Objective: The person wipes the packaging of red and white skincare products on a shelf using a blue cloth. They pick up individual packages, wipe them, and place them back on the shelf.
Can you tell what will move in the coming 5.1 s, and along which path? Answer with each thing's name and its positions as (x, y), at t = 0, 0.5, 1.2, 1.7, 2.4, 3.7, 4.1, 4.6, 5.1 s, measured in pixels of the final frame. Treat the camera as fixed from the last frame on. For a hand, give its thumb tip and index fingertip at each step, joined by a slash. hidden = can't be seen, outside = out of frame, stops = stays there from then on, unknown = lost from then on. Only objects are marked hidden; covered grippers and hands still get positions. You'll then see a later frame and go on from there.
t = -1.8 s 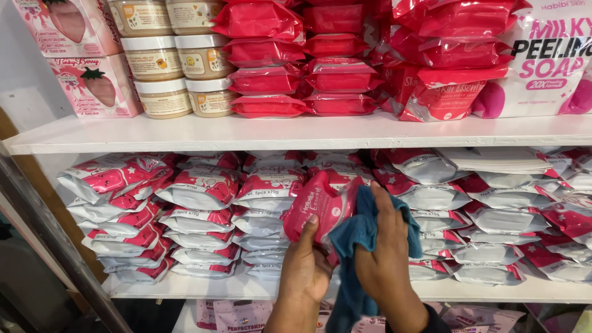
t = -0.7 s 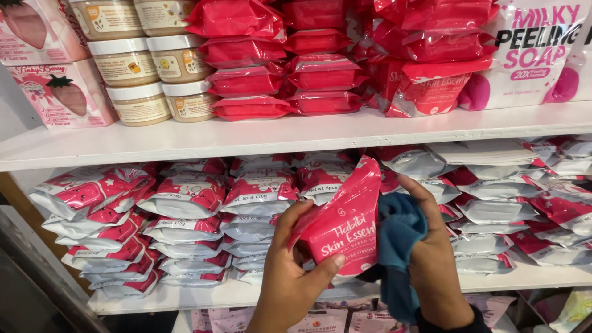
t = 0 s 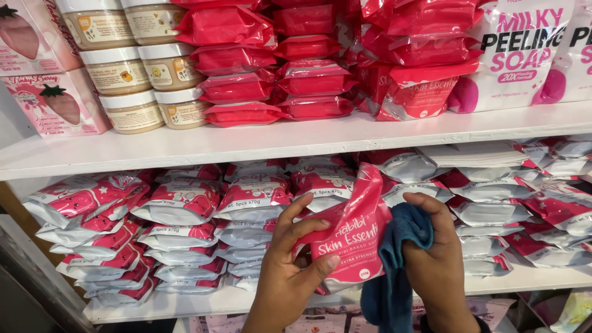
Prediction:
blue cloth: (396, 259) (403, 236) (413, 176) (396, 165) (394, 166) (516, 148) (505, 162) (504, 161) (470, 253)
red Skin Essentials soap pouch: (350, 236) (357, 253) (322, 72) (323, 30) (327, 54) (336, 57) stops
red Skin Essentials soap pouch: (426, 17) (426, 17) (426, 17) (426, 17) (426, 17) (463, 16) (458, 1) (459, 25) (429, 203)
left hand: (337, 258)/(329, 225) (334, 253)/(329, 214) (292, 68)/(283, 33) (300, 12)/outside (331, 26)/(315, 15) (491, 22)/outside (490, 18)/outside (487, 39)/outside (455, 288)/(410, 205)
right hand: (402, 238)/(407, 197) (392, 223)/(414, 174) (432, 122)/(440, 102) (416, 120)/(418, 104) (413, 119)/(414, 103) (526, 109)/(573, 55) (518, 111)/(557, 75) (539, 105)/(537, 102) (436, 213)/(463, 172)

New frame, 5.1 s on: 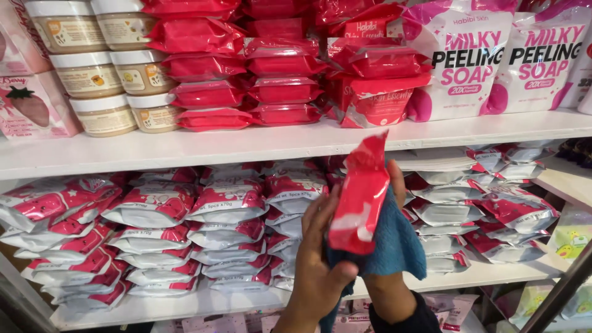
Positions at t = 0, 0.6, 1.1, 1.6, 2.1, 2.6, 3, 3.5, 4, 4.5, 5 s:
blue cloth: (393, 240) (306, 249) (301, 245) (309, 258) (311, 239) (314, 247) (311, 265) (332, 265) (330, 252) (303, 258) (302, 253)
red Skin Essentials soap pouch: (361, 196) (296, 208) (297, 213) (277, 225) (286, 213) (290, 224) (275, 227) (284, 232) (295, 219) (281, 229) (272, 235)
left hand: (358, 268)/(334, 196) (264, 239)/(294, 227) (258, 246)/(297, 225) (239, 239)/(276, 211) (262, 235)/(293, 206) (261, 244)/(289, 219) (233, 246)/(262, 219) (274, 254)/(274, 219) (283, 235)/(265, 211) (262, 239)/(277, 216) (244, 233)/(284, 213)
right hand: (364, 205)/(391, 167) (280, 278)/(281, 236) (277, 261)/(287, 224) (286, 278)/(312, 219) (292, 250)/(329, 191) (294, 252)/(343, 197) (297, 261)/(323, 210) (333, 235)/(326, 212) (316, 262)/(324, 239) (291, 261)/(309, 214) (291, 254)/(306, 204)

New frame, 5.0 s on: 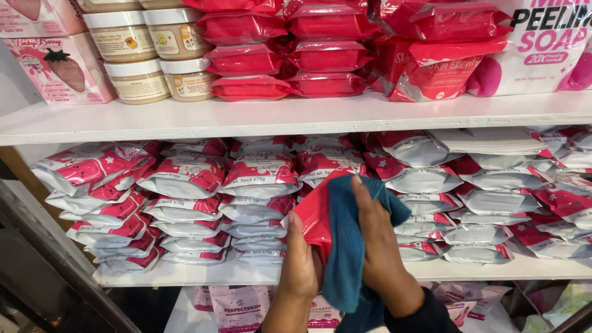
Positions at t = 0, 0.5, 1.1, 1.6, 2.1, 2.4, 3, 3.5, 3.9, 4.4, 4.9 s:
blue cloth: (352, 236) (347, 241) (350, 241) (385, 239) (348, 266) (363, 237) (393, 242) (382, 267) (407, 249) (405, 252) (445, 211)
red Skin Essentials soap pouch: (316, 215) (322, 208) (327, 208) (322, 219) (321, 214) (316, 219) (329, 220) (355, 221) (381, 217) (401, 212) (414, 143)
left hand: (290, 211)/(330, 191) (313, 222)/(327, 196) (304, 217)/(327, 200) (268, 211)/(297, 192) (302, 213)/(314, 206) (303, 215)/(309, 204) (327, 230)/(318, 202) (366, 243)/(332, 193) (364, 234)/(358, 172) (399, 183)/(390, 158) (414, 163)/(448, 103)
right hand: (337, 235)/(358, 184) (337, 261)/(345, 205) (335, 243)/(366, 192) (393, 225)/(409, 209) (339, 278)/(341, 253) (355, 253)/(362, 211) (396, 223)/(400, 182) (394, 235)/(389, 198) (417, 212)/(416, 179) (427, 201)/(424, 164) (492, 148)/(502, 112)

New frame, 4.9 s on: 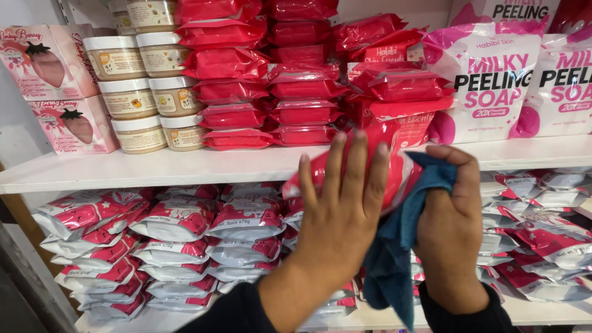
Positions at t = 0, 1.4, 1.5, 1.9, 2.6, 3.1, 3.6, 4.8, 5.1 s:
blue cloth: (402, 236) (388, 185) (390, 188) (393, 205) (389, 209) (415, 257) (343, 276) (343, 289) (329, 305)
red Skin Essentials soap pouch: (356, 176) (292, 69) stops
red Skin Essentials soap pouch: (402, 85) (402, 85) (402, 85) (401, 92) (413, 71) (399, 214) (308, 245) (298, 256) (321, 239)
left hand: (368, 194)/(378, 145) (297, 73)/(322, 39) (321, 77)/(343, 37) (405, 90)/(397, 64) (397, 74)/(398, 44) (375, 260)/(370, 211) (298, 263)/(318, 241) (287, 271)/(300, 238) (297, 252)/(287, 237)
right hand: (434, 181)/(434, 152) (378, 173)/(374, 148) (379, 173)/(375, 147) (383, 170)/(382, 149) (420, 171)/(434, 139) (410, 219)/(433, 179) (315, 297)/(320, 262) (326, 288)/(370, 229) (342, 282)/(381, 232)

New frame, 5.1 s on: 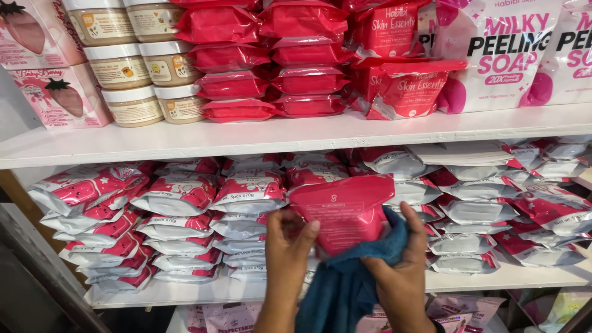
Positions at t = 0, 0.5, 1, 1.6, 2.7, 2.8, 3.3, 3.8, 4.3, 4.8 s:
blue cloth: (350, 277) (363, 244) (354, 240) (344, 251) (358, 246) (356, 251) (360, 267) (342, 273) (342, 268) (376, 244)
red Skin Essentials soap pouch: (344, 213) (324, 219) (316, 218) (332, 213) (322, 217) (317, 219) (317, 226) (316, 218) (307, 221) (320, 233)
left hand: (316, 226)/(303, 210) (306, 230)/(307, 212) (280, 224)/(316, 215) (288, 230)/(322, 228) (285, 224)/(326, 209) (272, 223)/(315, 204) (283, 224)/(303, 206) (295, 222)/(298, 208) (288, 226)/(290, 211) (312, 240)/(300, 206)
right hand: (363, 255)/(402, 204) (351, 268)/(347, 243) (331, 265)/(343, 227) (320, 276)/(316, 237) (327, 257)/(362, 204) (328, 264)/(359, 211) (360, 263)/(372, 229) (344, 287)/(345, 254) (335, 292)/(338, 254) (380, 248)/(398, 212)

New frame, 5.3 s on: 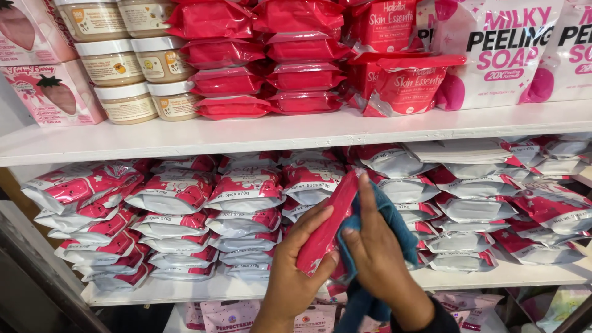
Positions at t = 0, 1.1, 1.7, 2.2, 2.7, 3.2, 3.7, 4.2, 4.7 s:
blue cloth: (379, 240) (428, 263) (461, 187) (411, 160) (401, 149) (401, 125) (372, 48) (357, 50) (358, 38)
red Skin Essentials soap pouch: (329, 225) (402, 198) (446, 64) outside outside outside outside stops
left hand: (333, 255)/(330, 210) (424, 256)/(388, 165) (446, 129)/outside outside outside (309, 1)/outside (326, 44)/outside (326, 56)/outside (346, 74)/(330, 41)
right hand: (349, 231)/(366, 182) (430, 224)/(460, 175) (476, 120)/(520, 92) (393, 138)/(395, 115) (388, 137)/(391, 115) (400, 103)/(392, 67) outside (332, 6)/outside outside

